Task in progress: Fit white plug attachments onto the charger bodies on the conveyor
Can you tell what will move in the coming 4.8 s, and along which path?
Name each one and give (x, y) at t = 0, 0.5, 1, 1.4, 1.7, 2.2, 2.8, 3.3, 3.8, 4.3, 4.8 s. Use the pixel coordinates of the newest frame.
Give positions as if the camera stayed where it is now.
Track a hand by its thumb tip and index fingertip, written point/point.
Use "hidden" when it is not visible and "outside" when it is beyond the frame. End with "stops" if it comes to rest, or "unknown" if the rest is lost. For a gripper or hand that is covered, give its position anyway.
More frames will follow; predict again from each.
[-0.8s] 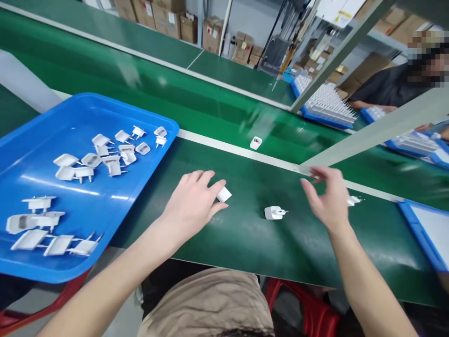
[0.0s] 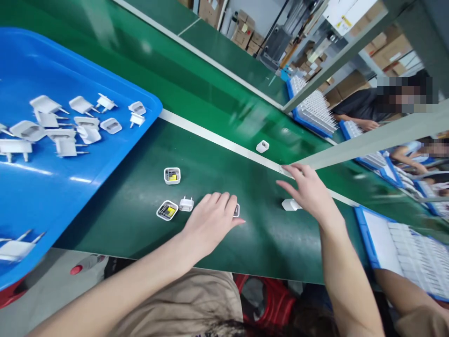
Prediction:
white charger body: (236, 211) (229, 209) (229, 209) (229, 209) (231, 212) (235, 215) (240, 215) (241, 217) (246, 220) stops
white charger body: (262, 147) (229, 176) (226, 185) stops
white charger body: (172, 175) (181, 176) stops
white two-pin plug attachment: (186, 204) (186, 204) (224, 199) (255, 195) (265, 197) (249, 210) (248, 215) (248, 215) (272, 215) (253, 222) (253, 223)
left hand: (239, 215)/(233, 199) (182, 181)/(181, 167) (206, 196)/(201, 205) (253, 206)/(255, 189) (243, 219)/(245, 213) (239, 216)/(244, 206) (243, 216)/(246, 206) (241, 216)/(245, 210) (242, 217)/(246, 208) (246, 215)/(245, 215) (253, 212)/(244, 217)
right hand: (277, 179)/(278, 165) (227, 176)/(224, 167) (256, 189)/(251, 183) (266, 199)/(257, 190) (274, 198)/(266, 191) (251, 213)/(249, 206) (248, 215)/(246, 209) (245, 214)/(244, 210) (267, 210)/(269, 201) (251, 218)/(254, 213) (251, 217)/(254, 216)

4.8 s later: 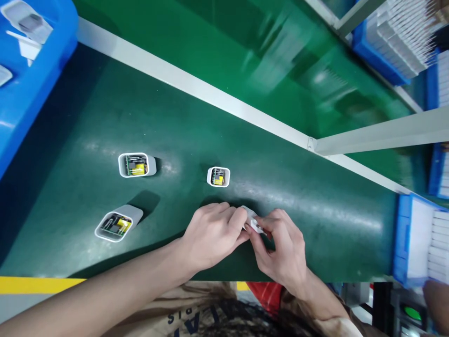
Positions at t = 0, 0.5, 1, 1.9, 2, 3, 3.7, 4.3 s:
white charger body: (246, 217) (275, 200) (289, 201) (318, 202) (318, 202) (318, 202) (318, 202) hidden
white charger body: (218, 177) (218, 177) (218, 177) (225, 183) (226, 183) (232, 184) (241, 176) hidden
white two-pin plug attachment: (255, 225) (288, 201) (302, 202) (335, 206) (335, 206) (335, 206) (335, 206) hidden
white two-pin plug attachment: hidden hidden hidden (236, 177) (232, 180) (242, 178) (252, 171) hidden
left hand: (256, 221)/(242, 225) (255, 236)/(243, 222) outside (228, 191)/(222, 184) (228, 192)/(222, 186) (234, 187)/(223, 186) (242, 206)/(228, 174) unknown
right hand: (253, 224)/(257, 229) (284, 210)/(290, 216) (282, 207)/(273, 212) (233, 196)/(234, 186) (230, 199)/(231, 189) (233, 191)/(235, 190) (247, 186)/(251, 186) unknown

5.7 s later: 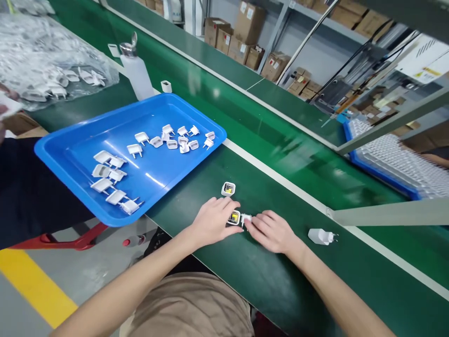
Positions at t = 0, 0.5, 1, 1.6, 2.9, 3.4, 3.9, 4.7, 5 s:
white charger body: (234, 217) (235, 220) (240, 224) (240, 227) (338, 252) stops
white charger body: (228, 189) (228, 189) (228, 189) (228, 189) (229, 188) (238, 205) (241, 209) (316, 250) (333, 265)
white two-pin plug attachment: (246, 219) (244, 220) (249, 224) (246, 227) (351, 256) stops
white two-pin plug attachment: hidden hidden hidden hidden (247, 195) (245, 203) (249, 209) (328, 255) (345, 272)
left hand: (240, 227)/(238, 209) (241, 226)/(236, 217) (242, 227)/(236, 217) (241, 223)/(237, 218) (229, 192)/(236, 178) (246, 210)/(240, 202) (249, 208)/(238, 204) (241, 206)/(241, 195) (241, 212)/(240, 200)
right hand: (252, 226)/(245, 227) (237, 221)/(236, 217) (240, 220)/(237, 219) (239, 219)/(236, 222) (251, 197)/(250, 195) (245, 201)/(247, 200) (244, 200)/(246, 203) (314, 227)/(318, 235) (348, 229)/(363, 229)

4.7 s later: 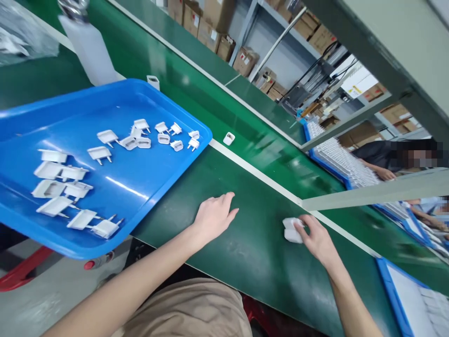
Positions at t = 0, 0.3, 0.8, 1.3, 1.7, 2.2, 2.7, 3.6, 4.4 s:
white charger body: (292, 235) (305, 244) stops
white charger body: (229, 139) (229, 139) (242, 179) (254, 212) (228, 221) (228, 221) (228, 220) (242, 220) (246, 224)
white charger body: (153, 82) (153, 82) (153, 82) (239, 132) (218, 231) stops
white two-pin plug attachment: (300, 238) (312, 248) stops
white two-pin plug attachment: hidden hidden hidden hidden hidden hidden (244, 214) (251, 216) (250, 223)
left hand: (233, 207)/(231, 196) (236, 214)/(232, 203) (202, 118)/(198, 118) (248, 144)/(247, 140) (195, 197)/(195, 181) (159, 145)/(160, 142) (238, 229)/(238, 215) (251, 224)/(244, 210) (257, 229)/(242, 223)
right hand: (294, 219)/(296, 224) (320, 218)/(326, 215) (236, 147)/(233, 147) (249, 216)/(247, 203) (235, 229)/(236, 206) (248, 222)/(249, 209) (251, 218)/(250, 212) (257, 217)/(251, 213) (255, 221)/(253, 220)

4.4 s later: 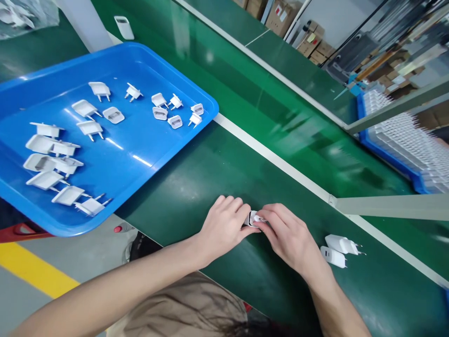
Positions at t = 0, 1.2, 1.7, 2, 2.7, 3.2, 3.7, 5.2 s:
white charger body: (251, 219) (287, 219) stops
white charger body: (202, 229) (202, 229) (202, 229) (214, 218) (233, 203) (233, 206) (233, 207) (235, 209)
white two-pin plug attachment: (257, 219) (296, 221) stops
white two-pin plug attachment: hidden hidden (59, 190) (231, 225) (240, 203) (235, 203) (238, 206) (243, 208)
left hand: (262, 229)/(244, 219) (192, 198)/(191, 186) (76, 192)/(85, 186) (232, 223)/(231, 203) (237, 214)/(239, 197) (239, 212)/(239, 201) (240, 213)/(239, 202) (239, 211)/(230, 206)
right hand: (259, 220)/(257, 218) (295, 243)/(306, 203) (227, 223)/(231, 204) (238, 229)/(237, 212) (242, 205)/(241, 201) (241, 204)/(241, 202) (239, 205)/(243, 206) (236, 207)/(235, 210)

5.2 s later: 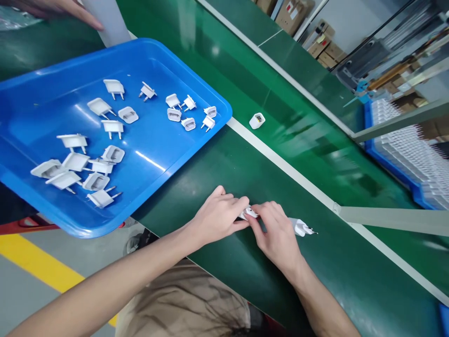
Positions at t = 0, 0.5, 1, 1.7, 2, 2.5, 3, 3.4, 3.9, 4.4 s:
white charger body: (244, 213) (281, 220) (337, 261) (337, 261) (337, 261) (337, 261) (337, 261) (337, 261) (337, 261) hidden
white charger body: (257, 121) (257, 121) (257, 121) (246, 227) (250, 234) (241, 229) (241, 227) (237, 229) (235, 228) (235, 225)
white two-pin plug attachment: (251, 213) (292, 222) (351, 266) (351, 266) (351, 266) (351, 266) (351, 266) (351, 266) (351, 266) hidden
white two-pin plug attachment: hidden hidden hidden (231, 204) (268, 217) (254, 217) (256, 223) (246, 224) stops
left hand: (251, 217)/(241, 212) (248, 214)/(242, 202) (211, 172)/(207, 173) (234, 209)/(231, 202) (261, 237)/(260, 211) (251, 235)/(236, 218) (249, 230)/(237, 220) (249, 225)/(236, 222) (252, 227)/(236, 223) (249, 224)/(237, 222)
right hand: (249, 214)/(248, 216) (286, 222)/(288, 221) (309, 173)/(319, 161) (238, 225)/(246, 198) (263, 225)/(265, 215) (251, 223)/(252, 211) (255, 226)/(250, 217) (244, 225)/(244, 223) stops

